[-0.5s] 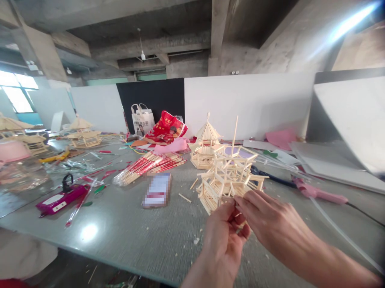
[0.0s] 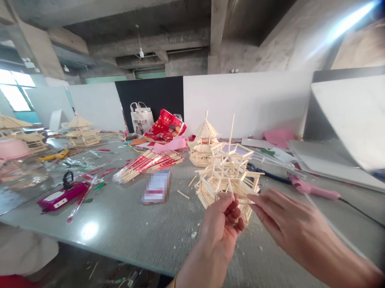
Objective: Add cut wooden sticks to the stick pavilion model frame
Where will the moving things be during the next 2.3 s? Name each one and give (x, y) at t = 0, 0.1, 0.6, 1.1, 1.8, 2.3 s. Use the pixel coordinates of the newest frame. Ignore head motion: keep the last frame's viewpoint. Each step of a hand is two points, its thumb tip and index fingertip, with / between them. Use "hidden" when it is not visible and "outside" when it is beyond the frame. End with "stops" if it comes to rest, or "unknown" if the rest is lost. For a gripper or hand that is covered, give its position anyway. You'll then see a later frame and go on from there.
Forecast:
right hand: (260, 210)/(251, 202) (256, 211)/(247, 208) (246, 208)/(241, 211) (247, 207)/(236, 204) (245, 208)/(235, 201) (249, 211)/(239, 205)

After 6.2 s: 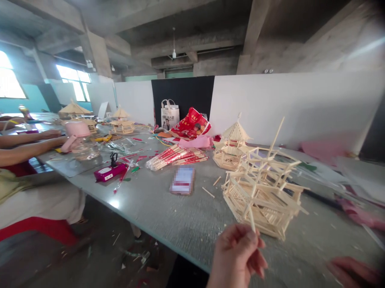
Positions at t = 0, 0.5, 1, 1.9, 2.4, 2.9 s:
short wooden stick: (251, 220) (271, 232) (272, 218) (273, 198) stops
left hand: (258, 230)/(258, 238) (279, 248)/(272, 253) (222, 183)/(222, 187) (283, 209)/(284, 222) stops

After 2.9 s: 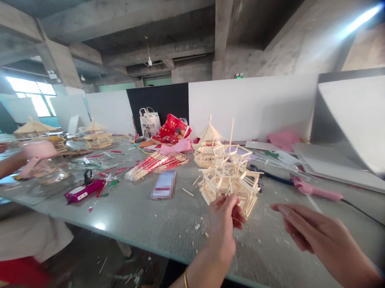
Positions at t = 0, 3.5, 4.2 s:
short wooden stick: (231, 188) (256, 202) (259, 205)
pink hot glue gun: (313, 190) (305, 204) (306, 205)
left hand: (236, 195)/(240, 205) (255, 210)/(255, 210) (261, 212)/(260, 214)
right hand: (282, 209)/(273, 211) (323, 217)/(295, 201) (318, 219)/(296, 203)

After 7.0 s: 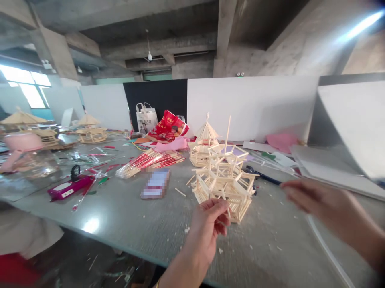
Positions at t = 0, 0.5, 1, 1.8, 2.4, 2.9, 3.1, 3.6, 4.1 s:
short wooden stick: (227, 204) (225, 194) (224, 192) (227, 188) stops
left hand: (228, 201)/(228, 209) (224, 197)/(222, 206) (222, 195)/(223, 201) (228, 192)/(225, 199) (230, 191)/(228, 200) (232, 190)/(227, 202) (229, 191)/(227, 202) (230, 189)/(228, 206) (228, 190)/(227, 209)
right hand: (286, 192)/(282, 189) (222, 202)/(225, 222) (224, 199)/(233, 215) (251, 184)/(247, 184) (240, 185)/(232, 185) (237, 196)/(232, 199) (237, 198)/(235, 202) (239, 200)/(240, 208) (238, 199)/(237, 206)

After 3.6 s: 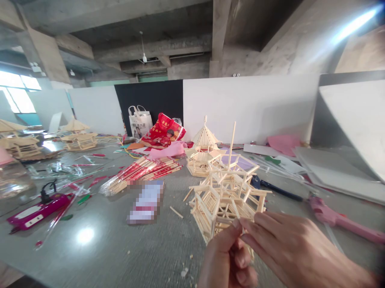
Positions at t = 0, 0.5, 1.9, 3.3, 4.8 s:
left hand: (238, 216)/(239, 245) (236, 218)/(236, 245) (241, 217)/(240, 243) (234, 222)/(238, 235) (238, 225)/(239, 247)
right hand: (254, 240)/(255, 249) (253, 238)/(252, 246) (252, 235)/(248, 242) (254, 231)/(243, 232) (244, 233)/(239, 216)

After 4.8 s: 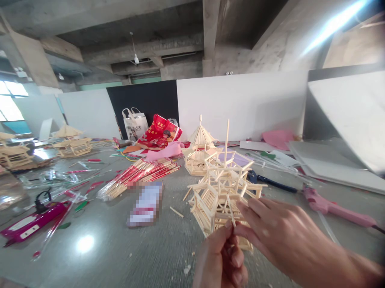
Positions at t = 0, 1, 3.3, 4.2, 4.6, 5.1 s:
left hand: (236, 219)/(238, 241) (234, 218)/(235, 231) (233, 242)/(231, 224) (236, 231)/(232, 213) (237, 231)/(235, 212) (233, 229)/(233, 213)
right hand: (242, 227)/(237, 210) (242, 227)/(237, 209) (295, 187)/(290, 178) (291, 189)/(285, 185) (287, 190)/(282, 188) (286, 192)/(281, 192)

